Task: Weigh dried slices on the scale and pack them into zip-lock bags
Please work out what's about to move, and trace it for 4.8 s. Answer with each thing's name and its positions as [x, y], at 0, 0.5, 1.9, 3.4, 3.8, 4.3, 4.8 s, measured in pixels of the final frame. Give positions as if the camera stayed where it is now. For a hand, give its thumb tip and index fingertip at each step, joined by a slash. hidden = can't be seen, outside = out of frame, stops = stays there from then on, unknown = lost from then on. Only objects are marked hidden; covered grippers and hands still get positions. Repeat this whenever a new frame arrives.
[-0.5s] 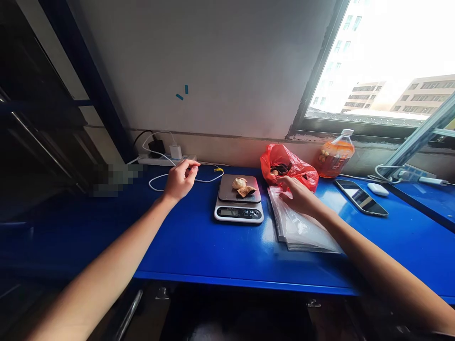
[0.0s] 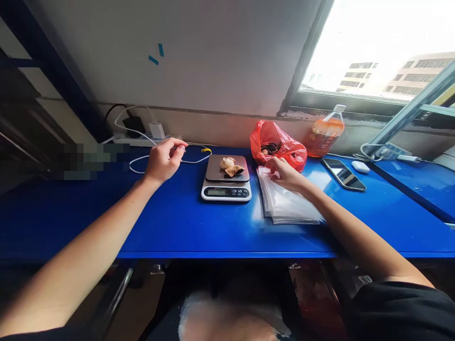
clear zip-lock bag: [291, 198] [292, 201] [237, 249] [181, 235] [184, 239] [195, 227] [182, 184]
left hand: [185, 148]/[188, 148] [205, 153]/[211, 153] [230, 187]/[229, 188] [208, 178]/[192, 185] [211, 185]/[215, 171] [220, 207]/[233, 168] [225, 213]/[230, 166]
right hand: [276, 177]/[268, 170] [284, 160]/[278, 157] [235, 189]/[233, 177] [225, 206]/[222, 206] [222, 203]/[215, 193] [229, 192]/[228, 191] [212, 187]/[223, 183]

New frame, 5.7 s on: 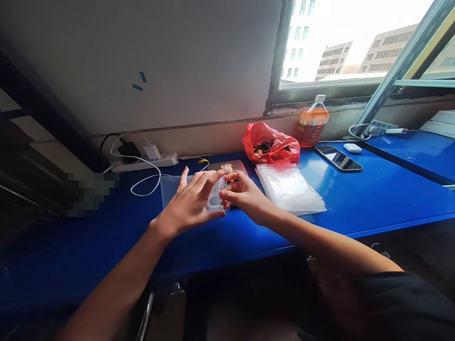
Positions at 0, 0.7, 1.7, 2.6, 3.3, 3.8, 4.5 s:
clear zip-lock bag: [191, 192] [192, 193] [183, 187] [190, 181] [196, 184] [193, 185] [193, 201]
bunch of pale and brown dried slices: [227, 170] [227, 170] [228, 174] [227, 171] [229, 173] [214, 182] [187, 208]
left hand: [226, 213]/[227, 171] [224, 211]/[230, 173] [210, 194]/[195, 150] [212, 186]/[196, 147] [217, 196]/[205, 156] [218, 202]/[209, 158] [199, 175]/[199, 164]
right hand: [217, 193]/[228, 180] [219, 196]/[226, 181] [240, 175]/[232, 177] [228, 177]/[222, 170] [231, 178]/[229, 172] [217, 189]/[216, 179] [222, 195]/[219, 200]

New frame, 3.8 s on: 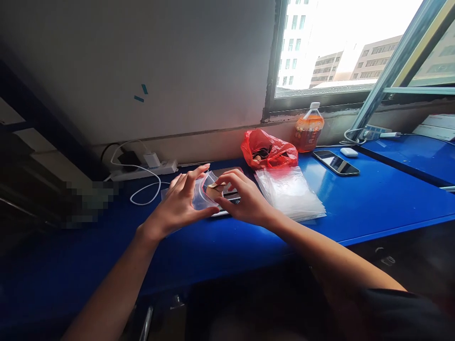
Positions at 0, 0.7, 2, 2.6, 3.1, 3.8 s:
clear zip-lock bag: [193, 194] [193, 210] [212, 216] [213, 224] [224, 256] [220, 251]
bunch of pale and brown dried slices: [215, 191] [187, 217] [211, 232] [216, 239] [223, 266] [221, 260]
left hand: [218, 210]/[209, 167] [199, 184]/[199, 172] [198, 182]/[196, 186] [205, 185]/[199, 192] [228, 201]/[223, 202] [219, 196]/[217, 201]
right hand: [217, 197]/[216, 188] [222, 203]/[219, 208] [234, 183]/[232, 174] [232, 189]/[227, 173] [226, 203]/[218, 180] [226, 202]/[224, 202]

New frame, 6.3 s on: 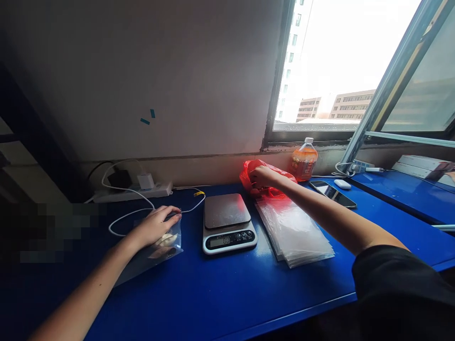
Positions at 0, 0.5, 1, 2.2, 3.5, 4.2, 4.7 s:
clear zip-lock bag: [153, 249] [154, 249] [151, 265] stops
bunch of pale and brown dried slices: [164, 245] [165, 244] [164, 260] stops
long dried slice with dark curled end: hidden [240, 193] [221, 207] [226, 205] stops
tan dried slice with dark rim: hidden hidden hidden [241, 212] [227, 218] stops
left hand: [180, 214]/[181, 213] [181, 214]/[182, 213] [180, 216]/[183, 215] [185, 223]/[186, 217] [185, 228]/[187, 219] stops
right hand: [248, 166]/[252, 170] [245, 192]/[237, 195] [235, 215]/[217, 209] [247, 211]/[241, 212] [233, 221]/[226, 223] unknown

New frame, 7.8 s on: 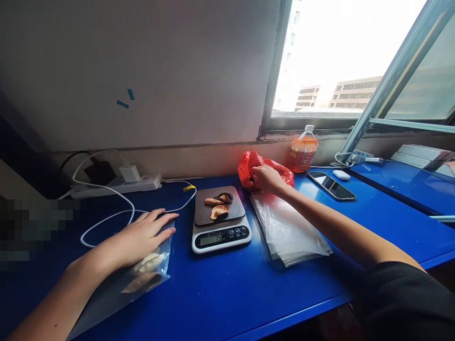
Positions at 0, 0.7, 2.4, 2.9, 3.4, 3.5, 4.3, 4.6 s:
clear zip-lock bag: [290, 227] [290, 227] [290, 227] [290, 227] [290, 227] [292, 224] [273, 225] [210, 256]
small dark-edged dried slice: hidden [266, 179] [231, 205] stops
left hand: [174, 228]/[176, 215] [175, 229]/[178, 216] [162, 296]/[178, 258] [232, 217]/[239, 210] [232, 240]/[241, 242] [235, 244]/[244, 246] [221, 227]/[231, 213] [209, 209]/[219, 198]
right hand: [256, 177]/[254, 179] [274, 182]/[267, 180] [282, 200]/[273, 196] [278, 198]/[270, 194] unknown

